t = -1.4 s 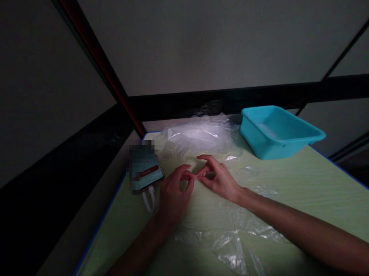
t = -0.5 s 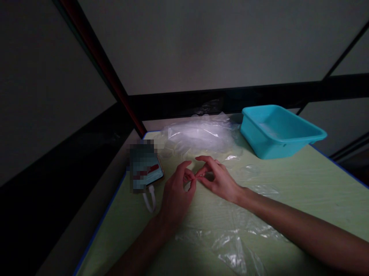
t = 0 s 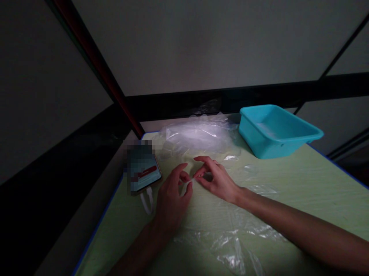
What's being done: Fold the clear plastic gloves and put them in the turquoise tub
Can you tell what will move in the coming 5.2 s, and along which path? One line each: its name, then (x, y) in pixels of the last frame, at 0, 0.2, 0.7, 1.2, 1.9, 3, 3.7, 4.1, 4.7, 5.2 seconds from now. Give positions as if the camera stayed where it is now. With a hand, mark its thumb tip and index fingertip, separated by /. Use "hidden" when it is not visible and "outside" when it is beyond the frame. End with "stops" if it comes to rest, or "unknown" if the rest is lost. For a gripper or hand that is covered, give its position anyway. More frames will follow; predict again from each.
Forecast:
left hand: (187, 183)/(188, 167) (189, 182)/(190, 165) (180, 176)/(178, 163) (198, 194)/(203, 186) (192, 190)/(178, 169) (205, 203)/(202, 178) (193, 190)/(193, 174) (191, 189)/(191, 172) (191, 189)/(192, 174) (192, 190)/(193, 175)
right hand: (198, 178)/(193, 162) (197, 178)/(192, 163) (199, 175)/(195, 160) (199, 185)/(182, 166) (202, 174)/(195, 155) (235, 196)/(224, 166) (240, 162)/(237, 152) (247, 164)/(245, 150) (246, 202)/(227, 171) (236, 213)/(219, 175)

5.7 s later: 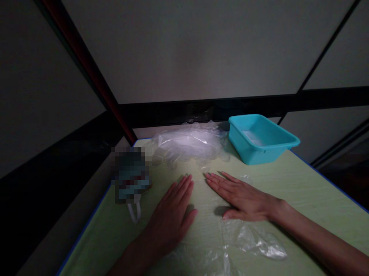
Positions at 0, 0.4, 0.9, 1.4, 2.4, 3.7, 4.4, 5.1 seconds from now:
clear plastic glove: (212, 228) (212, 228) (214, 227) (213, 214) (212, 211) (209, 195) stops
left hand: (192, 210)/(196, 184) (195, 213)/(197, 186) (186, 200)/(191, 183) (187, 200)/(191, 184) (187, 197)/(190, 192) (209, 239)/(220, 217) (207, 255)/(203, 201) (207, 264)/(206, 219)
right hand: (223, 223)/(207, 182) (222, 222)/(207, 184) (244, 200)/(226, 180) (236, 189)/(224, 171) (266, 269)/(261, 262) (225, 239)/(208, 201) (227, 255)/(213, 193) (227, 266)/(211, 203)

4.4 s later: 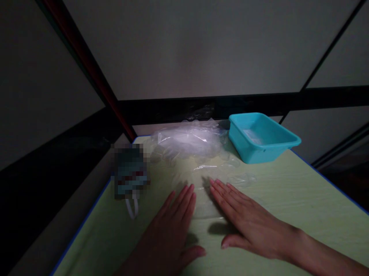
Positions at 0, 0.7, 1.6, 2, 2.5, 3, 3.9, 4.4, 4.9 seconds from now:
clear plastic glove: (206, 192) (206, 192) (206, 192) (204, 193) (201, 200) (210, 212) (208, 216) stops
left hand: (203, 252)/(200, 199) (203, 261)/(203, 217) (200, 258)/(198, 214) (192, 246)/(191, 212) (200, 254)/(208, 228) (221, 253)/(228, 235) (183, 240)/(190, 213) (181, 235)/(187, 209) (184, 234)/(191, 207)
right hand: (222, 253)/(210, 192) (222, 264)/(208, 202) (240, 241)/(229, 192) (212, 224)/(203, 184) (210, 225)/(197, 189) (219, 208)/(203, 198) (214, 207)/(200, 189) (225, 215)/(209, 186) (207, 222)/(190, 184)

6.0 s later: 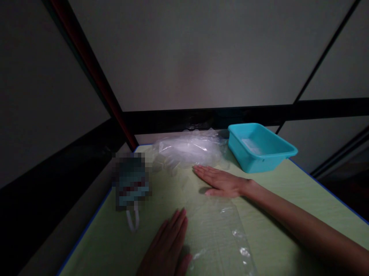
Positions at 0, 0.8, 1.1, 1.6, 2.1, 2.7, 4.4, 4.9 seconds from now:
clear plastic glove: (210, 225) (216, 235) (215, 235) (216, 237) (217, 237) (216, 238) (216, 233) (219, 241)
left hand: (182, 250)/(191, 220) (179, 247)/(189, 229) (182, 252)/(190, 235) (185, 263)/(195, 247) stops
right hand: (206, 196)/(195, 171) outside outside outside outside/(242, 261) outside (256, 275)/(229, 244) (252, 273)/(227, 247)

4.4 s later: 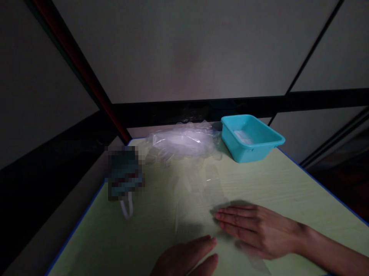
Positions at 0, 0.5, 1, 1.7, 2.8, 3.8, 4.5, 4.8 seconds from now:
clear plastic glove: (205, 218) (208, 225) (208, 224) (206, 222) (198, 199) stops
right hand: (240, 251)/(217, 226) (236, 249)/(215, 229) (238, 249)/(213, 228) (235, 231)/(210, 215) (221, 191)/(213, 168) (224, 195)/(218, 168) (228, 197)/(219, 167) (230, 200)/(218, 168)

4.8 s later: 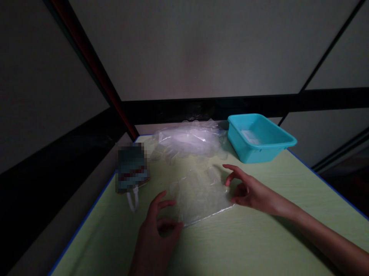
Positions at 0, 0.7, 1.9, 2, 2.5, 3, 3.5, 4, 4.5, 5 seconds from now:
left hand: (181, 218)/(166, 193) (178, 227)/(172, 198) (216, 254)/(208, 205) (215, 254)/(208, 205) (198, 234)/(195, 198) (184, 220)/(184, 195) (182, 220)/(184, 197) (183, 220)/(184, 196) (181, 219)/(183, 197) (183, 220)/(186, 201)
right hand: (234, 200)/(223, 167) (236, 205)/(222, 172) (224, 244)/(210, 197) (226, 238)/(212, 194) (229, 202)/(217, 180) (225, 195)/(214, 180) (225, 196)/(214, 180) (224, 196)/(213, 179) (225, 196)/(214, 181) (225, 197)/(214, 184)

